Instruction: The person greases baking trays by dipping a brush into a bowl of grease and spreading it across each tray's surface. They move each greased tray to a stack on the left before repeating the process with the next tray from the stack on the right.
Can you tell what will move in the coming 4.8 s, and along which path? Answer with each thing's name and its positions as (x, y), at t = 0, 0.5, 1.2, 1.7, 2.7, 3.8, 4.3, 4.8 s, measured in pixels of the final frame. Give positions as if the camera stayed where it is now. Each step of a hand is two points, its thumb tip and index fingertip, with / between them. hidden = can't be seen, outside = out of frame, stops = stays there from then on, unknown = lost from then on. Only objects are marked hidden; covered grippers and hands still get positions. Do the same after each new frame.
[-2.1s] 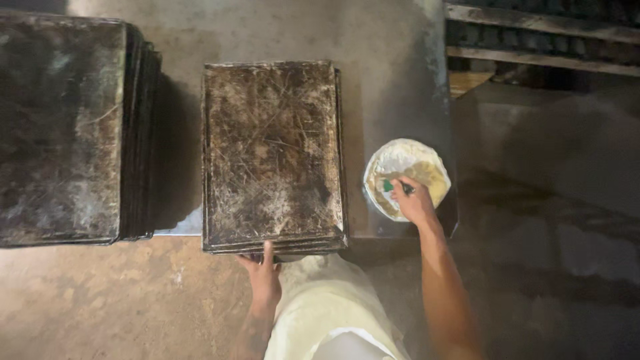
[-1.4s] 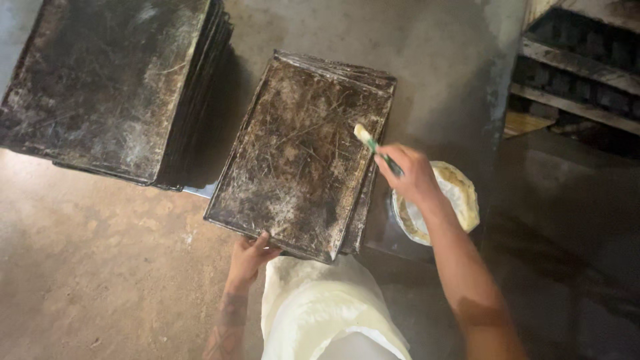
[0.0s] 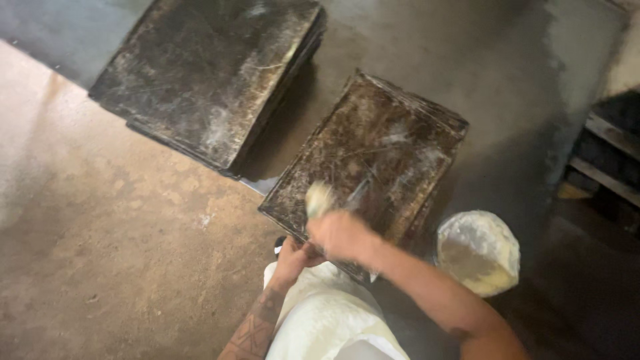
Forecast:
green-handled pastry brush: (320, 212) (352, 129) (339, 213) (375, 245) (244, 201) (502, 285) (523, 267) (452, 191)
dark scratched baking tray: (364, 178) (368, 179) (370, 166) (356, 179) (233, 119) (208, 66) stops
left hand: (313, 240)/(315, 235) (313, 240)/(315, 232) (319, 240)/(320, 240) (276, 216)/(265, 201) (178, 190)/(163, 177) (271, 239)/(280, 247) (303, 247)/(302, 241) (310, 244)/(309, 236)
right hand: (330, 226)/(332, 222) (338, 152)/(343, 153) (343, 228)/(345, 227) (397, 247)/(384, 248) (273, 201)/(265, 204) (505, 289)/(503, 287) (528, 271)/(528, 270) (448, 204)/(448, 203)

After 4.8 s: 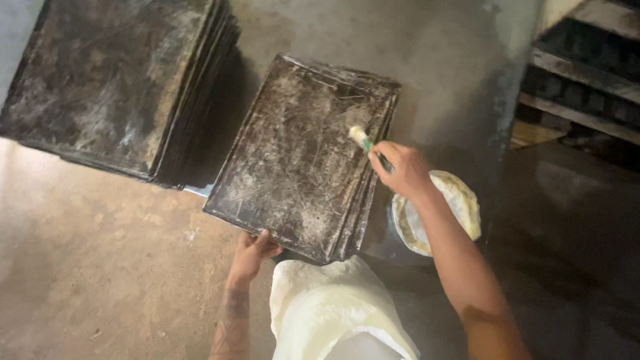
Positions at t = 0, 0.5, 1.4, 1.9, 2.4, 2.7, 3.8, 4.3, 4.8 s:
green-handled pastry brush: (371, 148) (367, 131) (251, 226) (239, 216) (245, 152) (248, 205) (306, 227) (429, 203) (421, 194)
dark scratched baking tray: (299, 158) (296, 160) (295, 159) (298, 159) (297, 158) (288, 157) (126, 69) (116, 59) (116, 59)
left hand: (265, 232)/(266, 224) (263, 233)/(264, 225) (263, 238)/(264, 225) (267, 235)/(269, 229) (268, 234)/(270, 233) (264, 237)/(270, 238) (101, 142)/(74, 145) (269, 225)/(235, 217) (264, 236)/(249, 220)
right hand: (369, 162)/(371, 161) (360, 153)/(359, 156) (259, 238)/(266, 232) (248, 219)/(250, 216) (233, 173)/(243, 173) (260, 214)/(257, 211) (314, 232)/(312, 228) (434, 206)/(428, 205) (420, 192)/(420, 193)

